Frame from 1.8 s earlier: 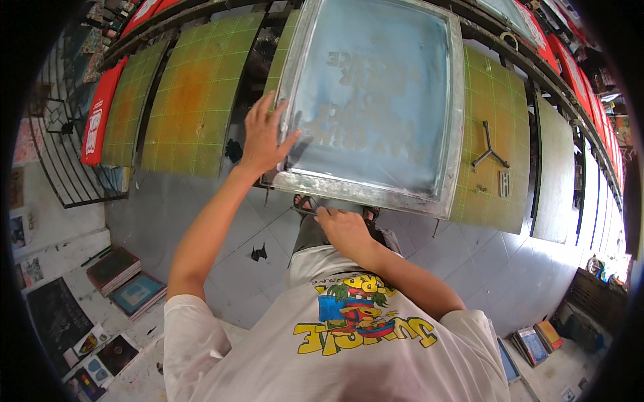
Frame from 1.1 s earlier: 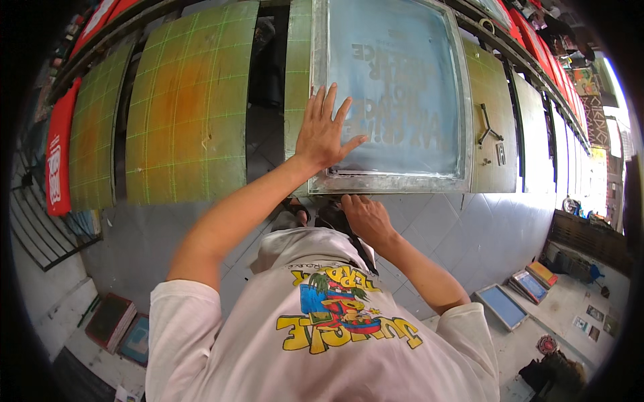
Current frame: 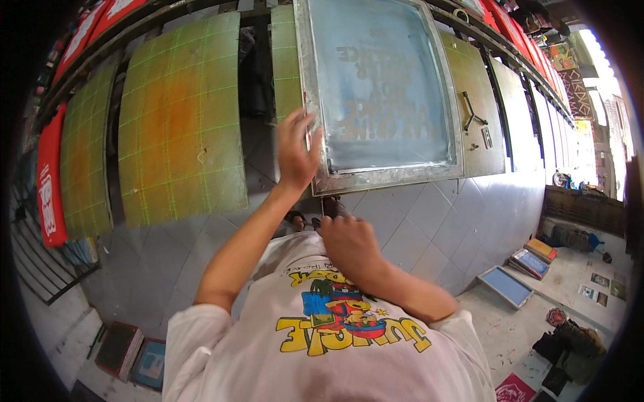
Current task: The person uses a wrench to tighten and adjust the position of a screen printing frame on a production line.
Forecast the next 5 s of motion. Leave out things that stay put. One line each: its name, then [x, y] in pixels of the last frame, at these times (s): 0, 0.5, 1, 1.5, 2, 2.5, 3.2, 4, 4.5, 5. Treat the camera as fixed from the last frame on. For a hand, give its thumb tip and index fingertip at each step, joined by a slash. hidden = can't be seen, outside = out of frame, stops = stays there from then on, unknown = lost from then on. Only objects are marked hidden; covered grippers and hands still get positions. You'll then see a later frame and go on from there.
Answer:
Y-shaped socket wrench: [472, 116] [472, 116] [472, 116] [478, 115] [462, 230] [442, 215] stops
flat open-end spanner: [418, 191] [469, 182] [473, 162] stops
left hand: [325, 134]/[313, 118] [327, 207]/[319, 214] [309, 202]/[307, 208] [282, 246]/[278, 246] [389, 214]/[383, 212] [426, 207]/[420, 206] [430, 199]/[423, 199] [448, 195]/[438, 195] stops
right hand: [321, 229]/[334, 234] [468, 193]/[466, 193] [477, 144]/[476, 138] [479, 120]/[477, 115] [462, 226]/[459, 231] [446, 200]/[440, 218] [448, 198]/[447, 217] [441, 196]/[442, 213] [441, 203]/[434, 205] [437, 204]/[433, 207]

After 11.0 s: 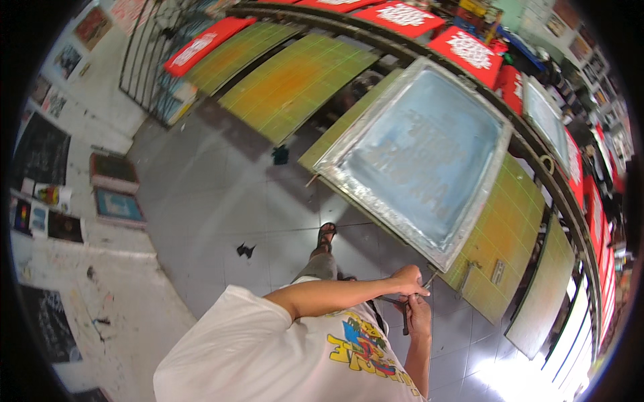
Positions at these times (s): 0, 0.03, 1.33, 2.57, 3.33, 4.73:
Y-shaped socket wrench: [404, 306] [403, 305] [403, 307] [409, 306] [411, 302] [402, 332]
left hand: [427, 293]/[413, 290] [428, 294]/[414, 291] [426, 295]/[416, 297] [428, 293]/[416, 294] [434, 294]/[419, 292] [452, 291]/[438, 288]
right hand: [412, 296]/[405, 295] [413, 297]/[406, 295] [405, 299]/[400, 300] [413, 297]/[409, 291] [417, 293]/[415, 288] [405, 325]/[399, 332]

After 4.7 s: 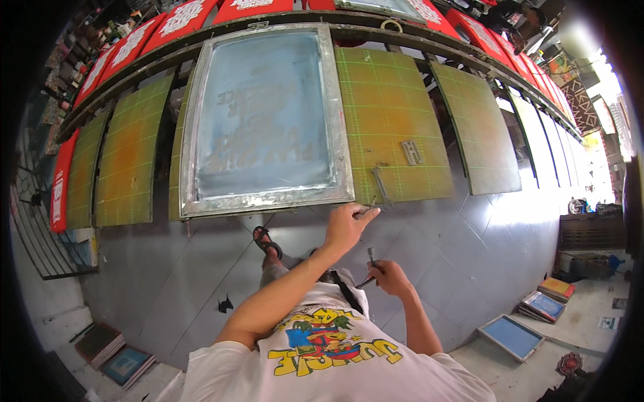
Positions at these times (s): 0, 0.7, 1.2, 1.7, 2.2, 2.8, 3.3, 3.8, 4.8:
Y-shaped socket wrench: [374, 273] [429, 200] [302, 247] [212, 265] [208, 258] stops
long metal adjustment bolt: [362, 212] [361, 150] [379, 156] stops
left hand: [378, 211]/[365, 218] [370, 152]/[362, 150] [188, 256]/[192, 255] [189, 237]/[196, 235] [203, 240]/[208, 234] [211, 238]/[212, 243] [209, 241]/[213, 247] [209, 241]/[212, 248] [206, 238]/[219, 243]
right hand: [370, 266]/[373, 274] [429, 188]/[435, 178] [301, 243]/[293, 247] [206, 254]/[207, 262] [208, 249]/[204, 252] [204, 251]/[207, 253] [205, 253]/[206, 256] [204, 255]/[209, 259] [204, 256]/[202, 253]

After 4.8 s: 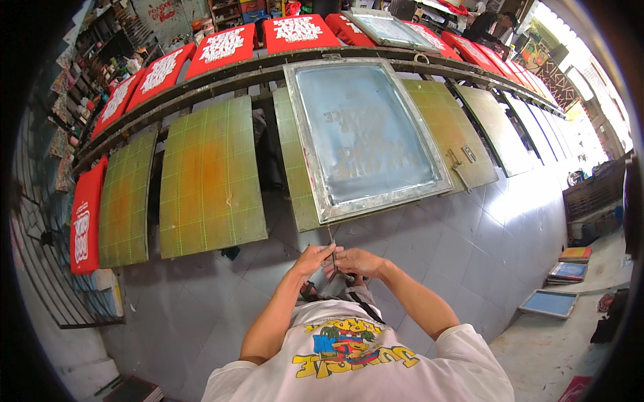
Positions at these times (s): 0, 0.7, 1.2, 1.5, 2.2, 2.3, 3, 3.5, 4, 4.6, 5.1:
Y-shaped socket wrench: [335, 266] [335, 267] [337, 269] [338, 263] [337, 267] [335, 269] [333, 274] [331, 274] [333, 270] [351, 278] [336, 262]
left hand: [335, 246]/[340, 252] [336, 248]/[337, 252] [340, 248]/[336, 257] [341, 248]/[339, 254] [340, 249]/[336, 254] [338, 249]/[334, 255] [334, 251]/[336, 255] [335, 248]/[341, 254] [327, 236]/[330, 241] stops
right hand: [335, 264]/[326, 264] [333, 264]/[327, 267] [331, 262]/[326, 268] [334, 265]/[333, 268] [331, 263]/[334, 267] [330, 262]/[327, 269] [330, 266]/[326, 273] [329, 264]/[320, 272] [326, 265]/[334, 275] [347, 275]/[351, 283] [328, 247]/[331, 262]

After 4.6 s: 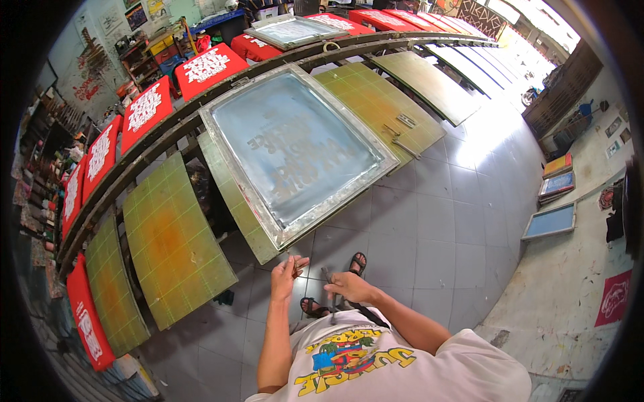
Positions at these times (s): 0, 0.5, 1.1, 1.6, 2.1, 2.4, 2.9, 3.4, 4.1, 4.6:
aluminium screen printing frame with blue mesh: [292, 149] [292, 149] [292, 149] [292, 149] [292, 149] [292, 149] [294, 144] [288, 142] [291, 141] [235, 212]
Y-shaped socket wrench: [332, 287] [312, 277] [313, 266] [317, 272] [314, 266] [319, 271] [434, 193] [415, 152] [384, 124] [397, 114]
left hand: [292, 255]/[300, 257] [292, 254]/[298, 261] [296, 251]/[299, 258] [293, 251]/[300, 252] [293, 252]/[299, 255] [303, 258]/[307, 266] [243, 239]/[261, 241] [230, 200]/[237, 216] [223, 203]/[244, 214] [268, 332]/[260, 321]
right hand: [327, 286]/[334, 291] [299, 266]/[308, 279] [296, 262]/[303, 272] [299, 263]/[304, 271] [300, 266]/[305, 272] [301, 274]/[313, 279] [425, 175]/[429, 181] [403, 128]/[406, 130] [371, 109]/[373, 112] [361, 118]/[373, 113]

